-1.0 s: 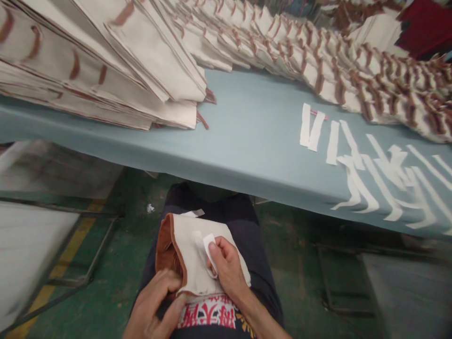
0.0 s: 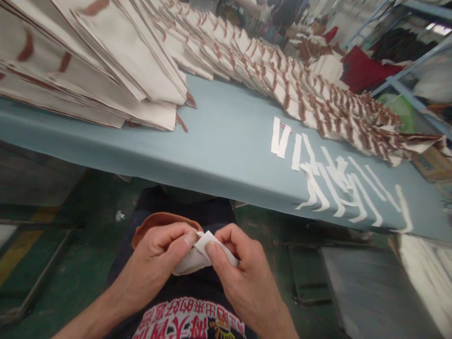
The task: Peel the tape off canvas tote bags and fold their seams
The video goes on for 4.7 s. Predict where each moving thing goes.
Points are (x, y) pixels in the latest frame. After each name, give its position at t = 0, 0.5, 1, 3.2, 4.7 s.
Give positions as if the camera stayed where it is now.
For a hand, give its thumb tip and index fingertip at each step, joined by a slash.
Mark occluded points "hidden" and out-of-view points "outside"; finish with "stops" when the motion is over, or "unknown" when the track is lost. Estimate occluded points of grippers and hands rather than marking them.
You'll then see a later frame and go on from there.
canvas tote bag with brown trim: (180, 247) (181, 249) (183, 248) (193, 272) (196, 255)
white tape strip: (213, 248) (212, 246) (213, 243) (200, 288) (191, 296)
left hand: (199, 234)/(199, 256) (198, 233)/(198, 255) (196, 240)/(197, 250) (191, 255)/(181, 275) (195, 248)/(181, 269)
right hand: (206, 243)/(212, 260) (204, 241)/(213, 257) (205, 239)/(213, 253) (240, 237)/(238, 242) (193, 265)/(214, 262)

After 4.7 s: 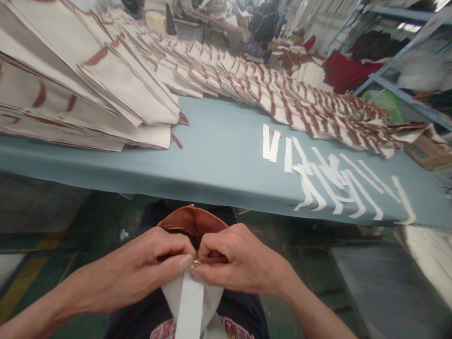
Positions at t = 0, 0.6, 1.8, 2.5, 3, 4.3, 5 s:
canvas tote bag with brown trim: (194, 264) (181, 247) (181, 266) (170, 261) (167, 263) (176, 255) (189, 263)
white tape strip: (191, 303) (197, 279) (212, 255) (198, 257) (195, 257) (197, 270) (198, 315)
left hand: (192, 256)/(181, 278) (186, 239)/(170, 258) (191, 254)/(192, 272) (187, 244)/(185, 270) (184, 247)/(186, 266) (183, 251)/(191, 257) (187, 261)/(179, 288)
right hand: (192, 273)/(212, 269) (196, 238)/(203, 235) (206, 237)/(209, 252) (192, 248)/(198, 261) (192, 248)/(192, 257) (193, 240)/(194, 254) (182, 279)/(209, 265)

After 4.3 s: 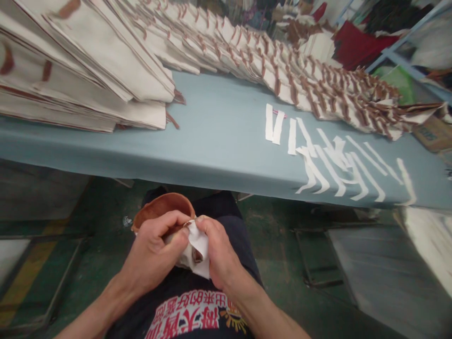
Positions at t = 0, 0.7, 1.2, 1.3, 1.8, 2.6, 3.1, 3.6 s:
canvas tote bag with brown trim: (177, 235) (190, 241) (194, 242) (193, 242) (196, 243) (182, 245) (174, 256) (175, 263)
white tape strip: (198, 250) (201, 290) (191, 286) (187, 287) (192, 287) (197, 296) (202, 293) (188, 312)
left hand: (183, 231)/(192, 237) (187, 239)/(180, 266) unknown
right hand: (193, 221)/(195, 235) (182, 257)/(211, 243) (196, 243)/(207, 247) (193, 247)/(206, 250) (195, 259)/(210, 263) (176, 257)/(211, 265) (200, 248)/(202, 264) (199, 268)/(198, 289)

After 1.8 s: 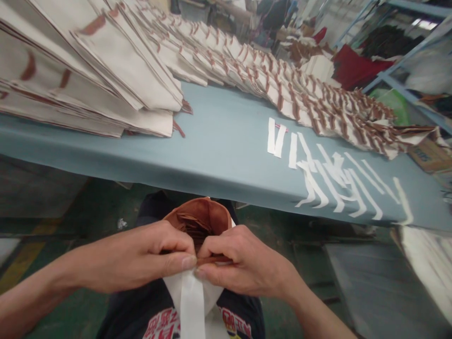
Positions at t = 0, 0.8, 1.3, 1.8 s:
canvas tote bag with brown trim: (198, 256) (184, 258) (176, 269) (177, 277)
white tape strip: (192, 303) (198, 314) (202, 311) (188, 331)
left hand: (192, 251)/(174, 261) (183, 269)/(175, 290) (191, 271)/(181, 285) unknown
right hand: (195, 273)/(210, 278) (180, 273)/(213, 281) (202, 262)/(202, 278) (201, 283)/(198, 306)

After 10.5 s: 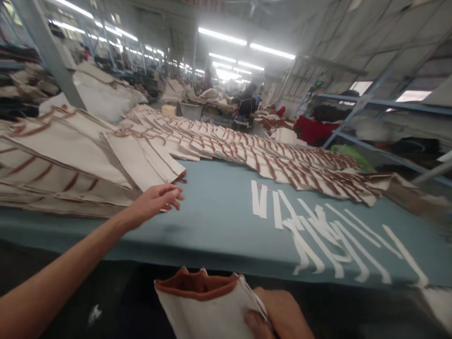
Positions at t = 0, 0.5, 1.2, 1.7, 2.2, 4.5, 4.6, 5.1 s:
canvas tote bag with brown trim: hidden outside outside outside outside (140, 322) outside outside
white tape strip: (256, 198) (256, 198) (256, 198) (256, 198) (256, 198) (199, 298) (193, 320) outside
left hand: (181, 188)/(182, 197) (174, 335)/(183, 322) outside outside outside (165, 308)/(169, 307) (163, 321)/(171, 316) outside

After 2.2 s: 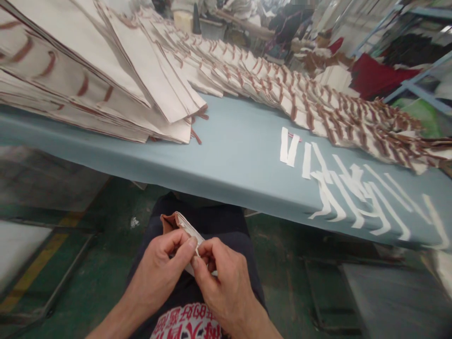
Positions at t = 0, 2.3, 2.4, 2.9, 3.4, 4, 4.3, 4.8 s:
canvas tote bag with brown trim: (186, 245) (173, 217) (175, 229) (173, 268) (187, 273) (193, 257) (196, 256) (200, 259)
white tape strip: (285, 144) (226, 211) (221, 224) (225, 255) (205, 249) (210, 231) (210, 226) (208, 224)
left hand: (198, 238)/(184, 263) (197, 209)/(197, 213) (197, 216)/(200, 219) (205, 243)/(195, 263) (214, 244)/(199, 265) (208, 224)/(198, 242) (207, 221)/(204, 239) (209, 227)/(206, 245)
right hand: (196, 253)/(198, 264) (227, 190)/(223, 209) (215, 211)/(213, 229) (228, 234)/(206, 260) (203, 242)/(203, 248) (214, 233)/(207, 223) (223, 224)/(210, 215) (219, 219)/(210, 226)

